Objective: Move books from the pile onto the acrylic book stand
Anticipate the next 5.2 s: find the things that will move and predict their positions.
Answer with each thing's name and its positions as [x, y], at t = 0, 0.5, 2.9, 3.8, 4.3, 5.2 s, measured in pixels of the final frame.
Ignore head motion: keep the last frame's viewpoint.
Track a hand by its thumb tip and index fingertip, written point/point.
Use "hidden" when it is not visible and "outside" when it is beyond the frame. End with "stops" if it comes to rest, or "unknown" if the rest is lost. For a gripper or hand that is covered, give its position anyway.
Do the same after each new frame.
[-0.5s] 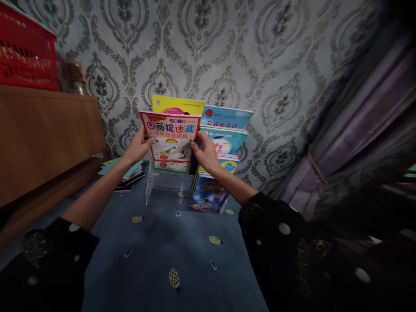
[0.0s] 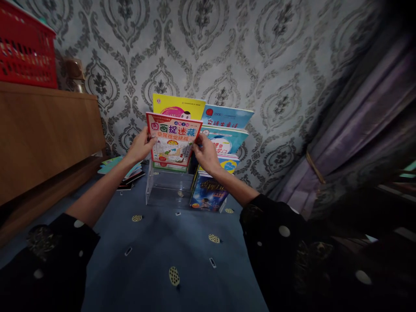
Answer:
right hand: [193, 145]/[189, 137] [196, 147]/[196, 128] [185, 155]/[191, 140] [187, 147]/[189, 136] [182, 149]/[186, 137] [183, 151]/[186, 145]

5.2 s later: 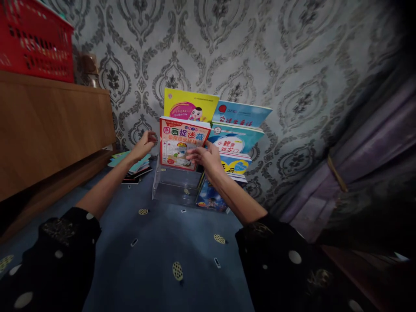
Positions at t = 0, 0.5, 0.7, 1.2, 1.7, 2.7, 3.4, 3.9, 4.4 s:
teal Journey to the West book: [124, 159] [129, 160] [129, 161] [123, 193] [126, 202] [170, 250] [202, 255] [208, 259] [206, 258]
left hand: [153, 145]/[156, 136] [139, 170]/[137, 167] [137, 172]/[138, 167] [116, 219]/[122, 218] [123, 193]/[119, 185] [157, 243]/[153, 225] [190, 248]/[183, 232] [190, 237]/[186, 230] [188, 231]/[188, 220]
right hand: [193, 148]/[197, 142] [178, 202]/[177, 191] [176, 220]/[174, 214] [177, 234]/[172, 229] [177, 235]/[171, 231] [185, 238]/[180, 228] [220, 235]/[216, 225] [237, 231]/[235, 222] [221, 233]/[216, 223]

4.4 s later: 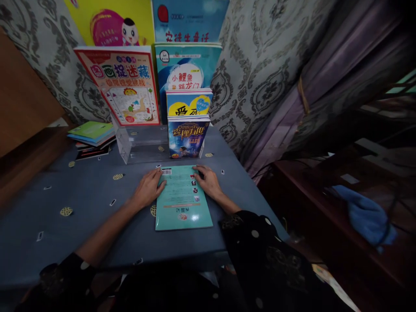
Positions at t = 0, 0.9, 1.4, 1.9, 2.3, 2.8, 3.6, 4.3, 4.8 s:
left hand: [164, 181]/[164, 173] [172, 180]/[171, 170] [179, 179]/[178, 170] [190, 178]/[191, 169] [197, 178]/[200, 169] [197, 178]/[200, 169] [199, 181]/[202, 180] [205, 214]/[211, 209] [203, 223]/[210, 216]
right hand: [195, 174]/[190, 168] [200, 171]/[194, 162] [201, 171]/[195, 162] [201, 171]/[195, 161] [201, 171]/[195, 161] [202, 170]/[196, 159] [201, 169]/[194, 161] stops

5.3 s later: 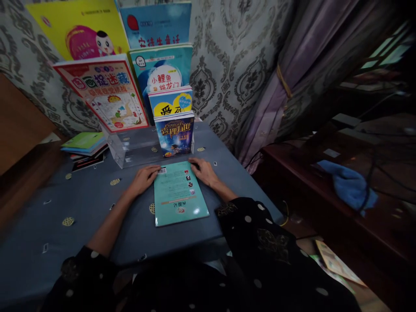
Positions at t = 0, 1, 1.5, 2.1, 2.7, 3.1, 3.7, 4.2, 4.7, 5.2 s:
teal Journey to the West book: [178, 192] [178, 192] [178, 192] [178, 192] [178, 192] [178, 192] [178, 192] [177, 191] [176, 203] [168, 231]
left hand: [159, 171]/[163, 169] [151, 170]/[156, 160] [152, 171]/[157, 161] [153, 173]/[158, 163] [173, 173]/[179, 166] [187, 172]/[193, 166] [197, 200]/[204, 194] [181, 190]/[186, 181] [160, 187]/[161, 178] [139, 240]/[144, 208]
right hand: [192, 165]/[186, 160] [157, 190]/[149, 187] [158, 219]/[146, 211] [164, 240]/[150, 229] [165, 242]/[153, 230] [165, 242]/[154, 229] [164, 241]/[153, 229] [175, 233]/[167, 217] [191, 246]/[181, 218] [198, 250]/[185, 235]

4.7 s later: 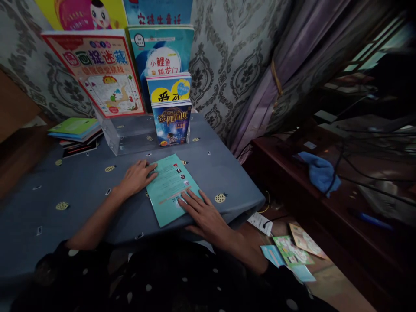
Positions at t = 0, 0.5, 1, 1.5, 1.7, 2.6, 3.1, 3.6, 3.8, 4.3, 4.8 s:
teal Journey to the West book: [172, 188] [165, 211] [160, 173] [163, 184] [162, 184] [166, 183] stops
left hand: [156, 173]/[157, 166] [137, 220]/[141, 192] [128, 172]/[130, 171] [136, 179]/[135, 171] [136, 179]/[138, 173] [136, 180]/[138, 174] [142, 181]/[143, 173] [170, 172]/[171, 163] [178, 169]/[180, 160] [182, 168]/[186, 162] [191, 189]/[200, 186]
right hand: [185, 225]/[176, 201] [192, 226]/[181, 214] [194, 168]/[190, 172] [185, 170]/[182, 165] [181, 173]/[177, 168] [159, 177]/[158, 166] [179, 166]/[175, 159] [185, 157]/[179, 151] [186, 154]/[181, 149] stops

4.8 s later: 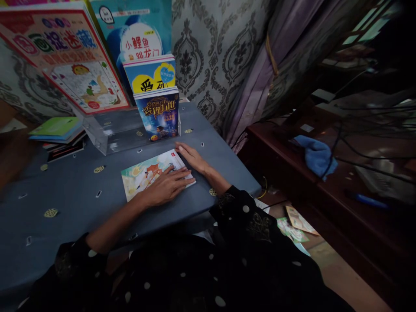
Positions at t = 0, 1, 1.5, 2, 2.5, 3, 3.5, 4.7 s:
left hand: [184, 184]/[194, 180] [146, 180]/[144, 180] [157, 163]/[160, 155] [161, 157]/[167, 150] [167, 166]/[174, 160] [179, 185]/[187, 179] [183, 194]/[192, 191] [168, 165]/[173, 158]
right hand: [177, 146]/[172, 142] [170, 163]/[165, 157] [172, 161]/[166, 158] [174, 161]/[167, 159] [181, 162]/[175, 158] [188, 171]/[180, 167] [199, 184]/[189, 180] [197, 196]/[187, 192]

